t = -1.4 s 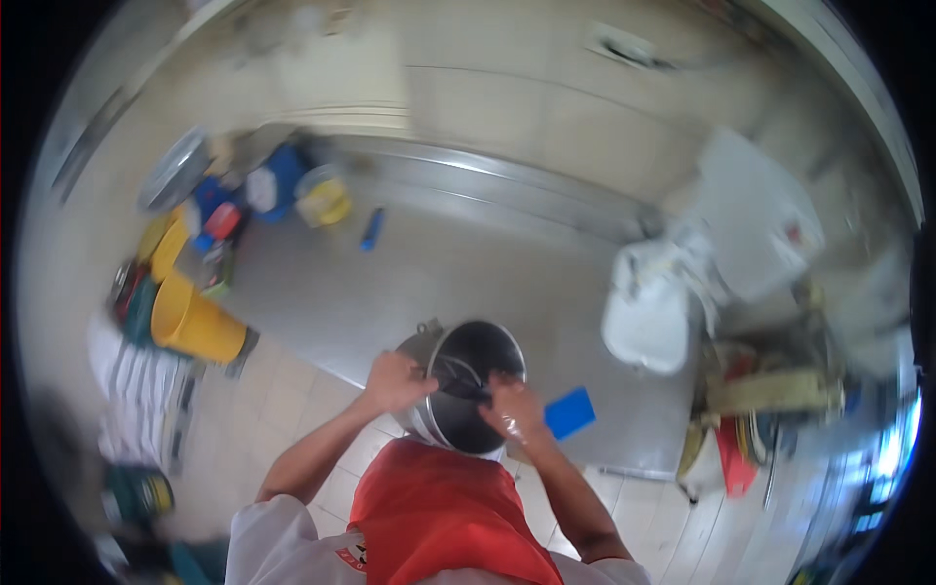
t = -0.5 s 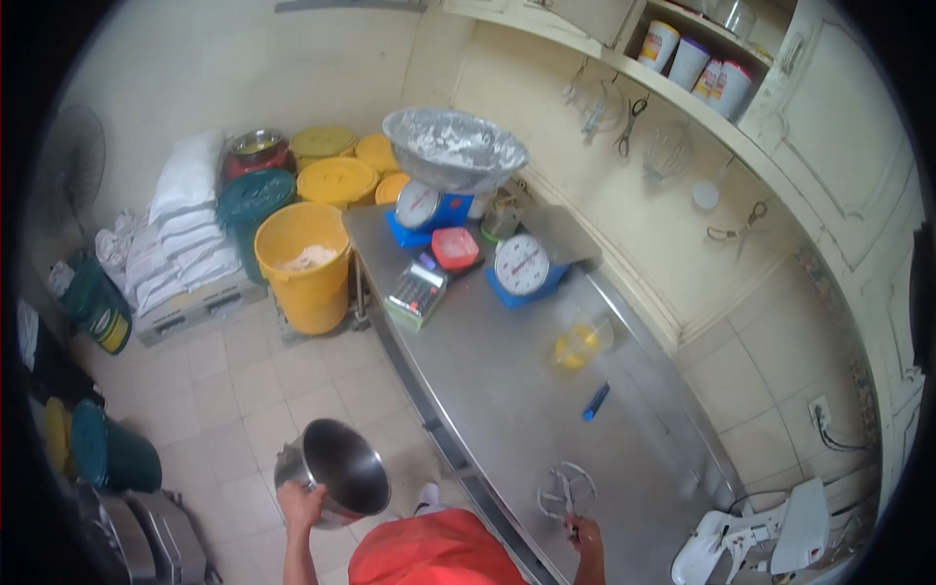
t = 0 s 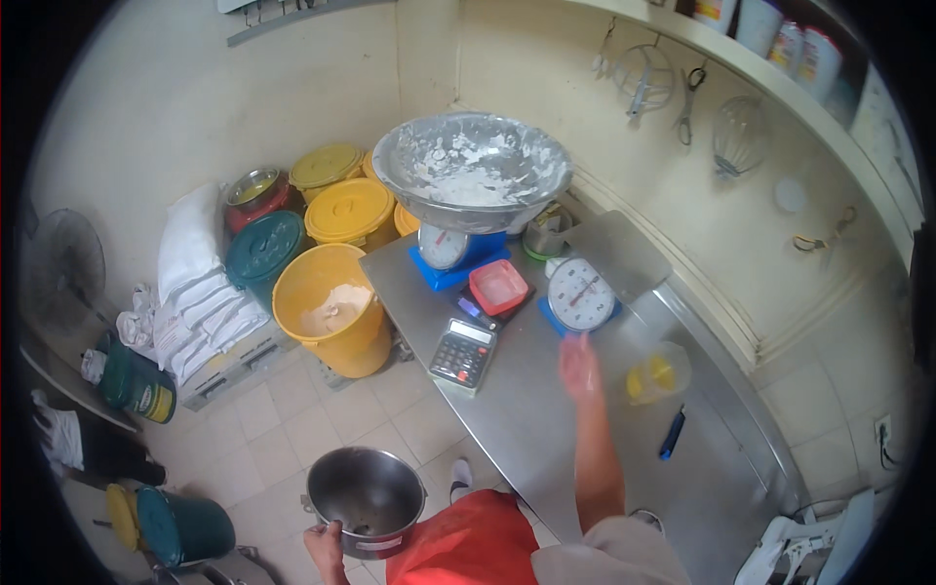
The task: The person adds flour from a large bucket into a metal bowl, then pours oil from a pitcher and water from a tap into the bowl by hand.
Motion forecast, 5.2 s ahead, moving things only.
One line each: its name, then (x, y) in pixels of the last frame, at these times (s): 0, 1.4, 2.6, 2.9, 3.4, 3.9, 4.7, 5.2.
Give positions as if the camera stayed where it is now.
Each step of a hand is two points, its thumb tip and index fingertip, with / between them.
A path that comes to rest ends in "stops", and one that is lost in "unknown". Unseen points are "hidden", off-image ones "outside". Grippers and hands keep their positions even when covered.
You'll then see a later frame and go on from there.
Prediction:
steel mixing bowl: (366, 500) (477, 317) (608, 321) stops
left hand: (331, 526)/(334, 537) (399, 283)/(389, 291) (534, 63)/(502, 37) outside (857, 214)/(863, 151) (870, 195)/(881, 137) (836, 171)/(851, 120) (392, 488)/(455, 500)
right hand: (587, 338)/(570, 340) (542, 508)/(526, 495) (492, 568)/(489, 565) (465, 574)/(464, 570) outside outside outside outside

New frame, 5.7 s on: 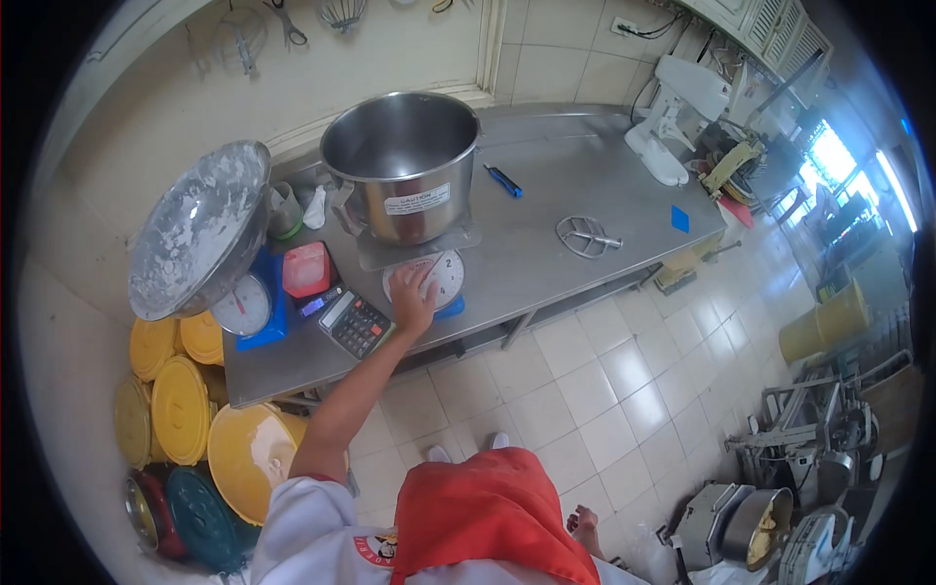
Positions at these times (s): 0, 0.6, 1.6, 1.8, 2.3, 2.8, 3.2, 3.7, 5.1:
translucent white plastic pitcher: hidden hidden hidden hidden hidden (276, 465) (276, 465) (284, 465) (296, 466)
left hand: (439, 288)/(432, 275) (419, 231)/(401, 225) (414, 233)/(395, 229) (414, 234)/(394, 229) (412, 238)/(392, 234) (413, 423)/(395, 410) (281, 550)/(277, 560) (238, 527)/(215, 518) (239, 529)/(216, 520)
right hand: (579, 505)/(576, 506) (602, 510)/(598, 511) (620, 499)/(615, 501) (617, 502)/(613, 504) (625, 495)/(621, 496) (594, 474)/(593, 477) (387, 447)/(383, 438) (282, 489)/(288, 475) (299, 459)/(301, 456)

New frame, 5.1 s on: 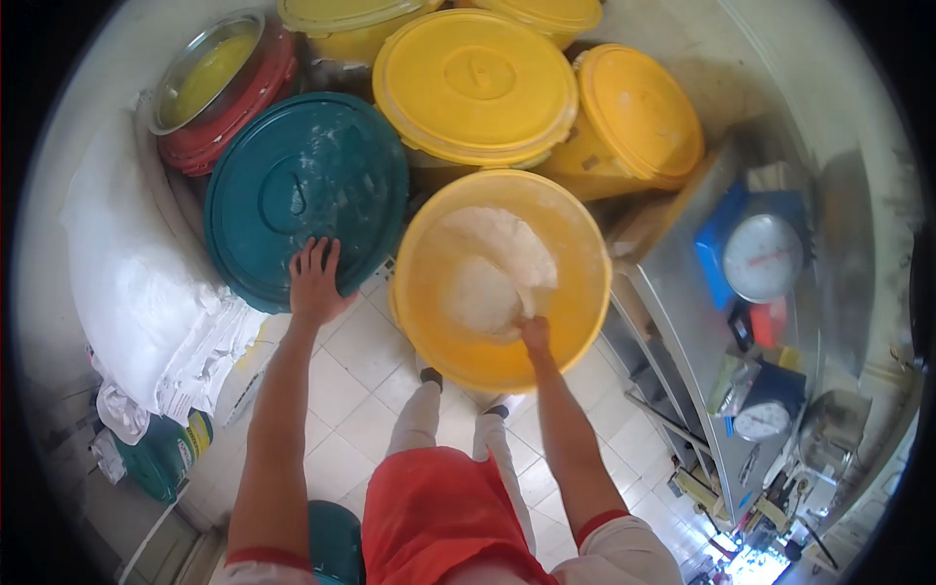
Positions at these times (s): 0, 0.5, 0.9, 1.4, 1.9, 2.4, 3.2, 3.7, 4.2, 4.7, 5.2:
translucent white plastic pitcher: (486, 297) (509, 273) (571, 291) (657, 468) (770, 514) (853, 469) stops
left hand: (357, 288)/(341, 241) (342, 415)/(313, 398) (378, 403)/(356, 396) (488, 412)/(466, 403) (535, 402)/(529, 395) (471, 435)/(463, 436) (476, 433)/(468, 431) (470, 442)/(461, 440) (474, 440)/(465, 435) (464, 448)/(455, 443) (465, 444)/(455, 438)
right hand: (521, 318)/(520, 315) (536, 325)/(531, 323) (606, 351)/(597, 353) (663, 510)/(661, 505) (757, 562)/(757, 556) (861, 509)/(853, 513) (866, 497)/(862, 495) unknown

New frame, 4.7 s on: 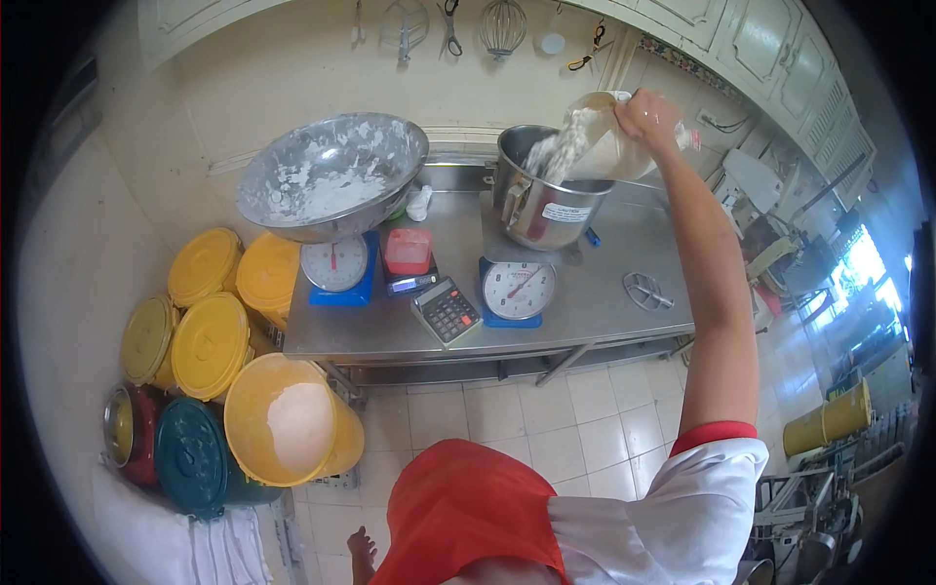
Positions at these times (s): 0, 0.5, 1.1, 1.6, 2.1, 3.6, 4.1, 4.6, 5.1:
translucent white plastic pitcher: (614, 139) (613, 139) (608, 136) (599, 141) (597, 147) (584, 146) (581, 133) (607, 126) (401, 193)
left hand: (362, 524)/(364, 528) (359, 521)/(361, 524) (361, 514)/(363, 518) (365, 527)/(365, 531) (359, 520)/(360, 523) (369, 525)/(369, 528) (369, 524)/(371, 528) (366, 539)/(368, 543) (333, 521)/(335, 525)
right hand: (623, 107)/(638, 108) (622, 106)/(638, 109) (613, 103)/(637, 106) (608, 109)/(627, 109) (603, 118)/(621, 115) (589, 122)/(609, 116) (583, 128)/(607, 125) (623, 108)/(644, 113) (463, 139)/(469, 155)

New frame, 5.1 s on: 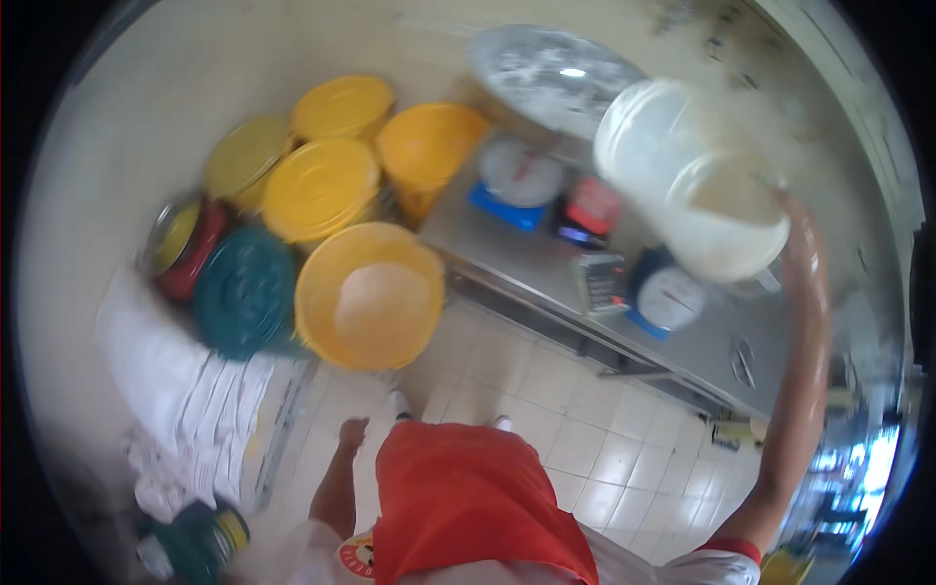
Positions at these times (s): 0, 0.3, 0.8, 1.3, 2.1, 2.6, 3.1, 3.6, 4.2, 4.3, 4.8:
translucent white plastic pitcher: (690, 178) (358, 281) (370, 320) (363, 323) (500, 352) (806, 325) (822, 235) (809, 230) stops
left hand: (365, 420)/(364, 424) (326, 422)/(327, 426) (318, 553)/(321, 557) (297, 530)/(298, 529) (357, 427)/(355, 425) (416, 403)/(410, 404) (396, 409)/(390, 405) (384, 409)/(381, 411) (387, 404)/(383, 406) (389, 407)/(384, 408) (393, 400)/(389, 402)
right hand: (785, 190)/(764, 194) (393, 282)/(395, 280) (384, 308)/(392, 314) (386, 333)/(390, 336) (548, 368)/(548, 359) (834, 364)/(825, 364) (840, 228)/(845, 233) (825, 223)/(830, 229) stops

